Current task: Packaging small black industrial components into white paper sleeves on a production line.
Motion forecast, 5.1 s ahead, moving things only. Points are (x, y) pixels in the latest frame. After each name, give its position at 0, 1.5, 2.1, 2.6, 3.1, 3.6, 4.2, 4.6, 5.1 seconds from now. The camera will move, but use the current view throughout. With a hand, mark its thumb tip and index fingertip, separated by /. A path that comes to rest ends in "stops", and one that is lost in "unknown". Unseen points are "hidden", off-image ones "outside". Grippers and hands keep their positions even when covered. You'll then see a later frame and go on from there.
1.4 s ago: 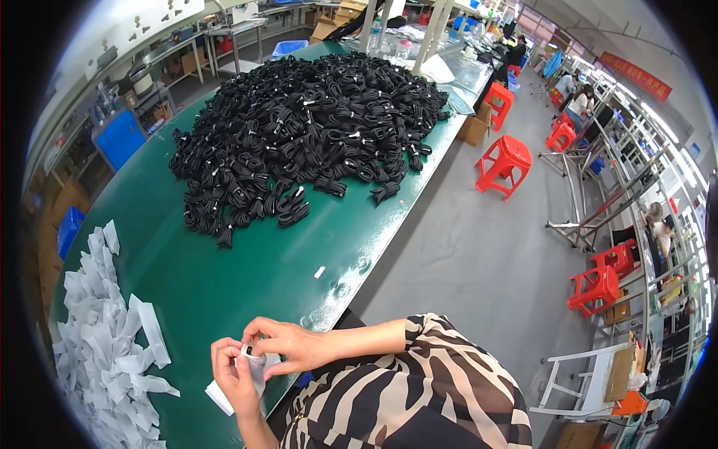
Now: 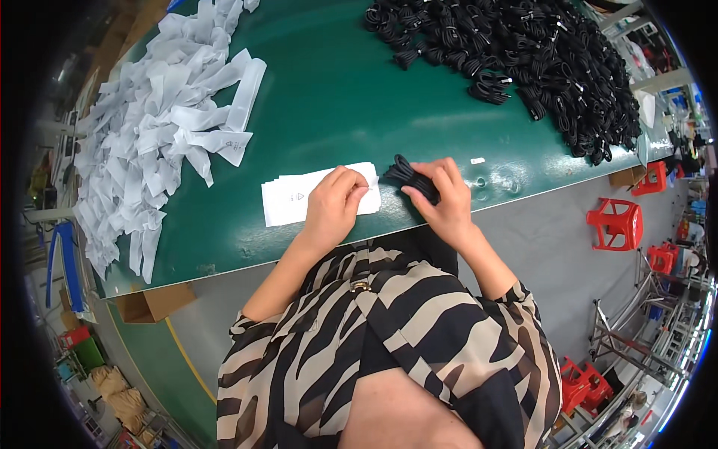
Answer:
coiled black cable: (411, 180) (360, 178) hidden hidden hidden hidden hidden hidden hidden
white sleeve: (320, 193) (353, 195) (225, 136) stops
coiled black cable: (489, 92) (489, 92) (454, 112) (398, 186) (394, 204) hidden hidden hidden hidden
white sleeve: hidden hidden (311, 195) (311, 194) (361, 210) (247, 127) (197, 162) stops
coiled black cable: (532, 103) (532, 103) (532, 103) (532, 103) (532, 103) (532, 103) (429, 156) (395, 193) (391, 203)
left hand: (363, 190)/(360, 188) (331, 169)/(330, 166) (362, 195)/(361, 182) (356, 184)/(353, 183) (366, 198)/(364, 195) (207, 121)/(216, 107) (367, 196)/(365, 191) (358, 190)/(357, 189) (364, 197)/(360, 196)
right hand: (409, 189)/(417, 166) (407, 176)/(407, 148) (459, 117)/(464, 109) (412, 197)/(403, 173) (391, 213)/(386, 194) (527, 107)/(540, 100) (434, 173)/(443, 152) (414, 205)/(408, 187) (404, 217)/(399, 195)

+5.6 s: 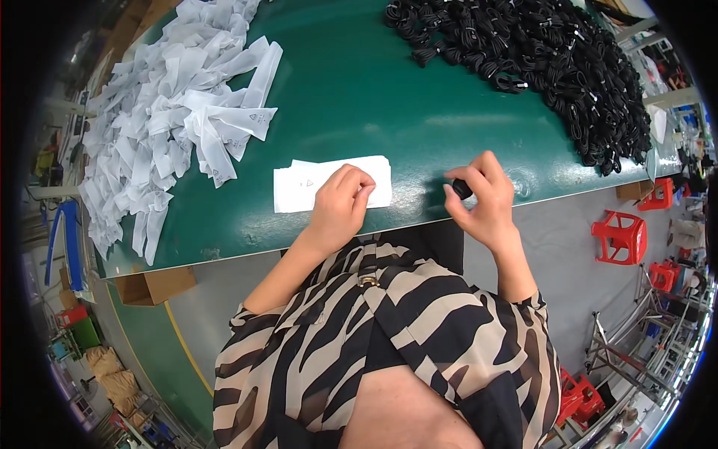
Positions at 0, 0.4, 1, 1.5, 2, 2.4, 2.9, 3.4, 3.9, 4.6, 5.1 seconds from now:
coiled black cable: (461, 189) (444, 174) (417, 203) (402, 168) hidden hidden hidden hidden hidden hidden hidden
white sleeve: (325, 180) (329, 183) (352, 175) (400, 192) (308, 113) (280, 87) stops
coiled black cable: hidden hidden (508, 85) (508, 85) (508, 85) (491, 88) (441, 152) (418, 189) (415, 207) hidden hidden
white sleeve: hidden hidden hidden hidden (337, 182) (337, 182) (337, 182) (325, 185) (342, 179) (285, 106) (260, 99)
coiled black cable: hidden hidden hidden hidden hidden hidden hidden hidden hidden (495, 71) (464, 112)
left hand: (369, 187)/(368, 187) (374, 180)/(371, 180) (385, 190)/(384, 187) (371, 166)/(368, 168) (242, 91)/(249, 90) (334, 165)/(335, 151) (380, 191)/(377, 182) (378, 185)/(373, 182) (390, 198)/(389, 196) (245, 86)/(252, 80) (386, 197)/(381, 187)
right hand: (445, 190)/(450, 170) (440, 186)/(447, 158) (412, 211)/(404, 185) (390, 173)/(406, 167) (463, 107)/(468, 87) (490, 102)/(503, 91) (455, 155)/(446, 157) (434, 186)/(428, 193) (421, 191)/(419, 212) (496, 77)/(493, 63) (463, 120)/(473, 110)

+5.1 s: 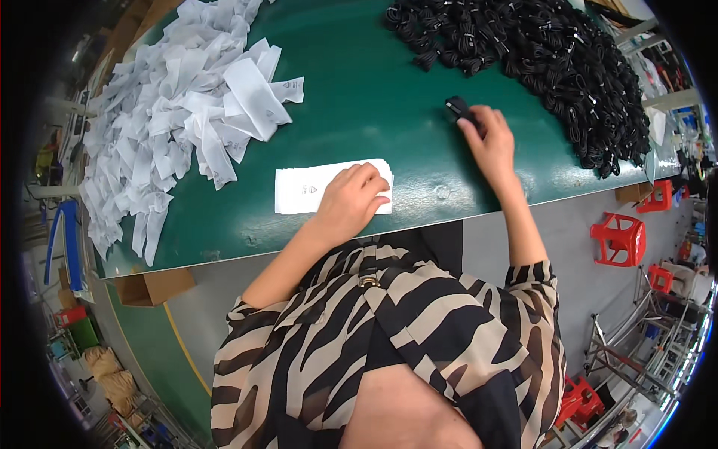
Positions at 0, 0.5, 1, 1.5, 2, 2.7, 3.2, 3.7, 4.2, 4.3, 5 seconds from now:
coiled black cable: (463, 114) (410, 196) (394, 190) hidden hidden hidden hidden hidden hidden hidden hidden
white sleeve: (323, 187) (324, 188) (374, 192) (346, 134) hidden hidden hidden hidden hidden hidden hidden
coiled black cable: (425, 61) (425, 61) (425, 61) (425, 61) (428, 75) (405, 190) (383, 202) hidden hidden hidden hidden
white sleeve: hidden hidden hidden (345, 191) (345, 191) (322, 189) (371, 204) (285, 112) (254, 108) stops
coiled black cable: hidden hidden hidden hidden hidden hidden hidden (492, 74) (446, 132) (436, 147) (411, 200)
left hand: (385, 200)/(380, 190) (375, 184)/(373, 183) (376, 182)/(373, 179) (312, 107)/(325, 102) (358, 182)/(359, 167) (369, 183)/(366, 182) (375, 188)/(371, 186) (249, 95)/(255, 89) (368, 183)/(367, 170) (379, 189)/(377, 182) (379, 191)/(375, 190)
right hand: (462, 123)/(472, 112) (415, 206)/(415, 185) (391, 205)/(399, 178) (376, 129)/(365, 109) (424, 85)/(437, 74) (422, 201)/(415, 185) (400, 209)/(399, 189) (482, 73)/(489, 74) (444, 141)/(452, 127) (433, 155)/(442, 139) (406, 211)/(399, 187)

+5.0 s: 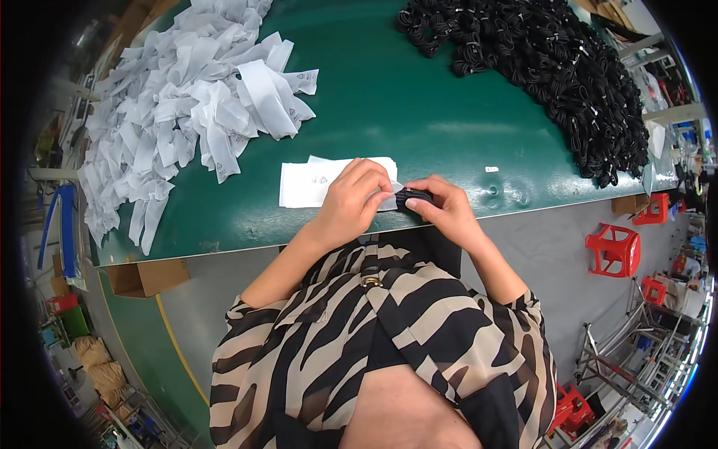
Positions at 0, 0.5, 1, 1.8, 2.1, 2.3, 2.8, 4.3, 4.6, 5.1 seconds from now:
pile of filled white sleeves: (171, 110) (171, 110) (171, 110) (171, 110) (171, 110) (171, 110) (173, 101) (170, 101) (172, 97) (187, 86)
coiled black cable: (415, 200) (402, 191) (328, 87) (335, 76) hidden hidden hidden hidden hidden hidden
white sleeve: (337, 180) (385, 185) (308, 96) (332, 100) (316, 83) (247, 41) hidden hidden hidden hidden
left hand: (385, 189)/(381, 187) (383, 183)/(379, 180) (302, 77)/(304, 81) (312, 59)/(323, 61) (292, 45)/(303, 44) (214, 46)/(215, 39) (292, 98)/(295, 80) (175, 157)/(141, 149) (174, 144)/(145, 134) (169, 124)/(147, 105)
right hand: (409, 211)/(404, 187) (398, 200)/(403, 173) (458, 49)/(471, 36) (468, 113)/(475, 96) (465, 114)/(471, 100) (465, 112)/(472, 99) (471, 114)/(475, 100) (469, 112)/(471, 96) (470, 113)/(474, 97) (473, 121)/(476, 104)

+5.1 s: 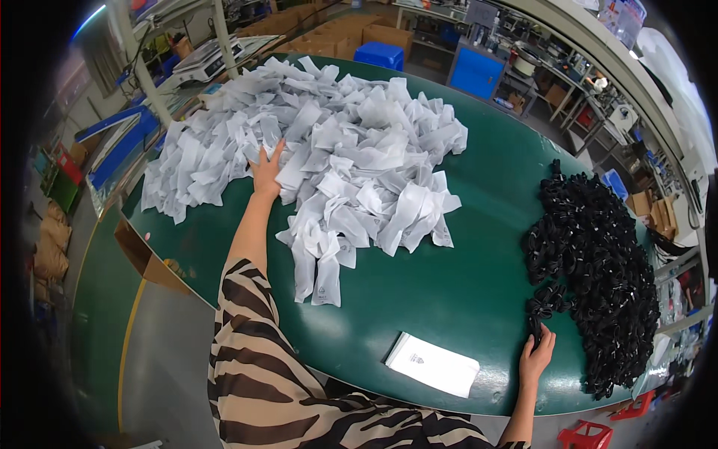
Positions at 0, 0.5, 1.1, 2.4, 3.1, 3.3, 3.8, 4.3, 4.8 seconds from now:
pile of filled white sleeves: (320, 152) (320, 149) (315, 136) (327, 128) (328, 105) stops
coiled black cable: (535, 329) (535, 327) (532, 328) (530, 329) (531, 328) (519, 341) (485, 380) (476, 381) (476, 368)
white sleeve: (433, 365) (433, 365) (433, 365) (433, 365) (433, 365) (433, 365) (432, 361) (472, 381) (471, 379)
left hand: (287, 174)/(281, 139) (339, 269)/(322, 213) (347, 189)/(333, 154) (424, 260)/(446, 248) (455, 361)/(462, 352) (460, 379)/(465, 371) (459, 364)/(458, 363) (467, 376)/(469, 374) (477, 358)/(474, 356)
right hand: (534, 337)/(543, 325) (533, 334)/(542, 322) (531, 337)/(540, 324) (529, 334)/(539, 323) (529, 332)/(539, 320) (517, 348)/(529, 332) (487, 393)/(497, 375) (474, 389)/(483, 378) (469, 374)/(479, 362)

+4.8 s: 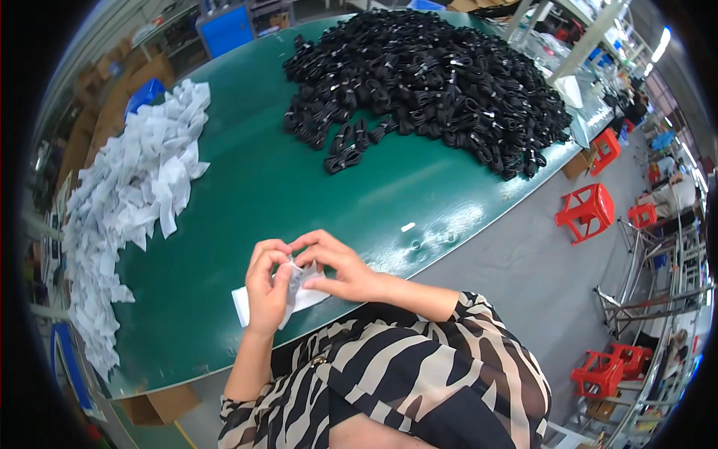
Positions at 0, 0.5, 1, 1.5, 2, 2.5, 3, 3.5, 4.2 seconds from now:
pile of coiled black cables: (432, 88) (432, 88) (444, 91) (447, 89) (452, 99) (453, 108) (453, 113) (519, 108) (519, 108)
white sleeve: (298, 287) (183, 243) hidden hidden hidden hidden hidden hidden hidden
left hand: (291, 265)/(288, 266) (160, 218)/(162, 216) (356, 192)/(368, 149) (457, 156)/(473, 126) (403, 188)/(418, 157) (377, 224)/(392, 188) (504, 251)/(526, 221) (518, 216)/(515, 186) (497, 178)/(490, 154)
right hand: (302, 283)/(299, 266) (476, 134)/(484, 125) (537, 129)/(542, 127) (516, 120)/(525, 120) (483, 116)/(500, 117) (448, 128)/(463, 128) (533, 152)/(541, 150) (523, 222)/(523, 218) (471, 229)/(474, 229)

